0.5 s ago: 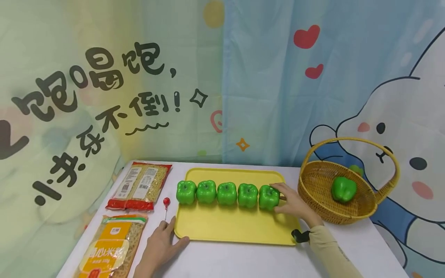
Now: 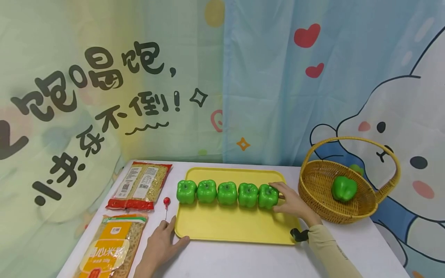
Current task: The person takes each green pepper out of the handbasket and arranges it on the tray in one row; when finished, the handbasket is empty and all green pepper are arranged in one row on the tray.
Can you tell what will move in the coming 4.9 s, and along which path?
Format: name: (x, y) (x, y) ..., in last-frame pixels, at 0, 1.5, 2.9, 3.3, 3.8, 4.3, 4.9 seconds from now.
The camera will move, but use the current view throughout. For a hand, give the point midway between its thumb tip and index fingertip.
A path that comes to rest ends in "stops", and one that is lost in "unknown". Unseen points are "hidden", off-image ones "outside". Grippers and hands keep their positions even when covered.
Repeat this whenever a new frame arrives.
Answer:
green bell pepper: (344, 188) (344, 188) (342, 189) (342, 189) (342, 179) (329, 176) (301, 191)
right hand: (275, 194) (330, 171) (341, 179) (340, 180) (341, 171) (330, 171) (301, 187)

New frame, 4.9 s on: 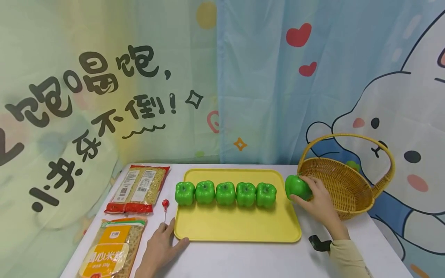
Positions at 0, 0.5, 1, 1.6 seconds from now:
green bell pepper: (298, 188) (288, 194) (286, 197) (286, 197)
right hand: (299, 185) (293, 190) (289, 194) (289, 195)

